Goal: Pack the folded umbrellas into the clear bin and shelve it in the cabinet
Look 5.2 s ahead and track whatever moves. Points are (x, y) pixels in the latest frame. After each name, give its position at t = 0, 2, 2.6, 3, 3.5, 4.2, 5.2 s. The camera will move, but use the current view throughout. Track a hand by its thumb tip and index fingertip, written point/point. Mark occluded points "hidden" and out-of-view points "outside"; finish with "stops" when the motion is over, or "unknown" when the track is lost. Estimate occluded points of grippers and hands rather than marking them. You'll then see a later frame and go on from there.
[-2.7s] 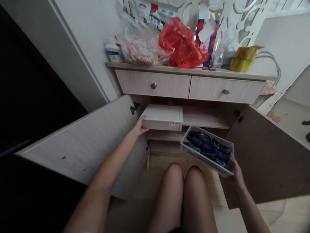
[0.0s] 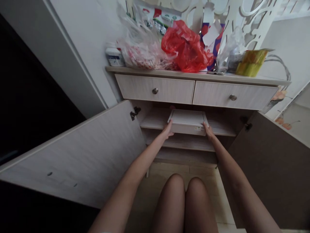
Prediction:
left wooden cabinet door: (90, 162) (90, 162) (114, 166) (150, 149) (161, 138) (161, 133) (161, 132)
right wooden cabinet door: (271, 172) (271, 172) (275, 186) (238, 162) (219, 146) (219, 139) (219, 137)
white storage box: (187, 122) (189, 114) (189, 114) (189, 114) hidden hidden hidden

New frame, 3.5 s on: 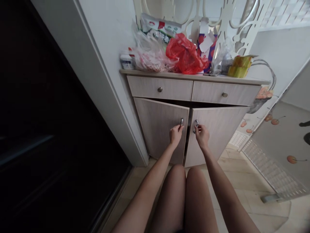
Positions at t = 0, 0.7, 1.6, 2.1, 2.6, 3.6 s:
left hand: (182, 126)/(183, 128) (185, 120)/(185, 122) (184, 122)/(186, 121) (184, 122)/(186, 121) (181, 122)/(181, 116) (185, 121)/(185, 120)
right hand: (196, 125)/(196, 126) (192, 117)/(193, 119) (192, 120)/(193, 117) (192, 120)/(192, 117) (199, 122)/(199, 116) (191, 116)/(191, 119)

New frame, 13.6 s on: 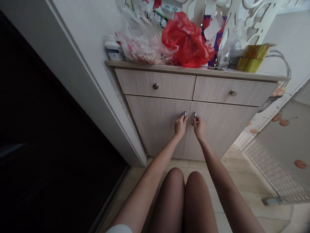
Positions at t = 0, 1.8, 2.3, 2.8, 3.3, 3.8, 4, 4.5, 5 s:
left wooden cabinet door: (160, 127) (160, 133) (160, 133) (160, 133) (147, 141) (107, 154) (98, 155) (95, 151) (95, 151)
right wooden cabinet door: hidden (223, 140) (223, 140) (221, 140) (237, 147) (272, 167) (273, 167) (276, 166) (276, 166)
left hand: (187, 118)/(186, 118) (176, 115)/(182, 130) (183, 113)/(185, 124) (183, 126)/(184, 129) (148, 156)/(149, 157) (80, 167)/(73, 172) (45, 175)/(57, 179) (185, 121)/(186, 119) (184, 116)/(185, 118)

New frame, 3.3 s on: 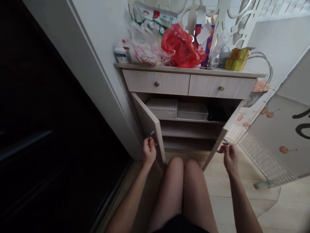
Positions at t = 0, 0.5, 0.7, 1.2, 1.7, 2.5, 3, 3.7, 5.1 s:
left wooden cabinet door: (150, 129) (117, 141) (110, 141) (110, 136) stops
right wooden cabinet door: (224, 133) (255, 150) (255, 149) (254, 146) stops
clear plastic bin: (192, 111) (192, 111) (192, 111) (192, 111) (192, 111) (187, 157) (189, 155) stops
patterned navy folded umbrella: hidden hidden hidden hidden hidden hidden (213, 113) (208, 114) (185, 147)
left hand: (151, 140)/(152, 142) (98, 148)/(93, 153) (74, 152)/(81, 157) (182, 114)/(183, 113) (181, 111)/(181, 113) (169, 168)/(168, 164) (167, 155)/(169, 153) (168, 155)/(169, 151) (167, 154)/(166, 151)
right hand: (226, 146)/(223, 146) (287, 163)/(284, 171) unknown

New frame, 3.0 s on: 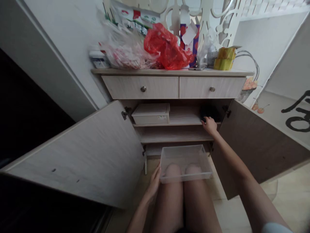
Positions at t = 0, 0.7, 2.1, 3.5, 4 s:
patterned navy folded umbrella: (207, 115) (202, 116) (181, 154) hidden hidden
navy blue folded umbrella: hidden (210, 112) (205, 112) (183, 159) (183, 159)
right hand: (203, 121)/(204, 118) (206, 121)/(205, 120) (206, 119)/(206, 117) (207, 116)/(209, 116) unknown

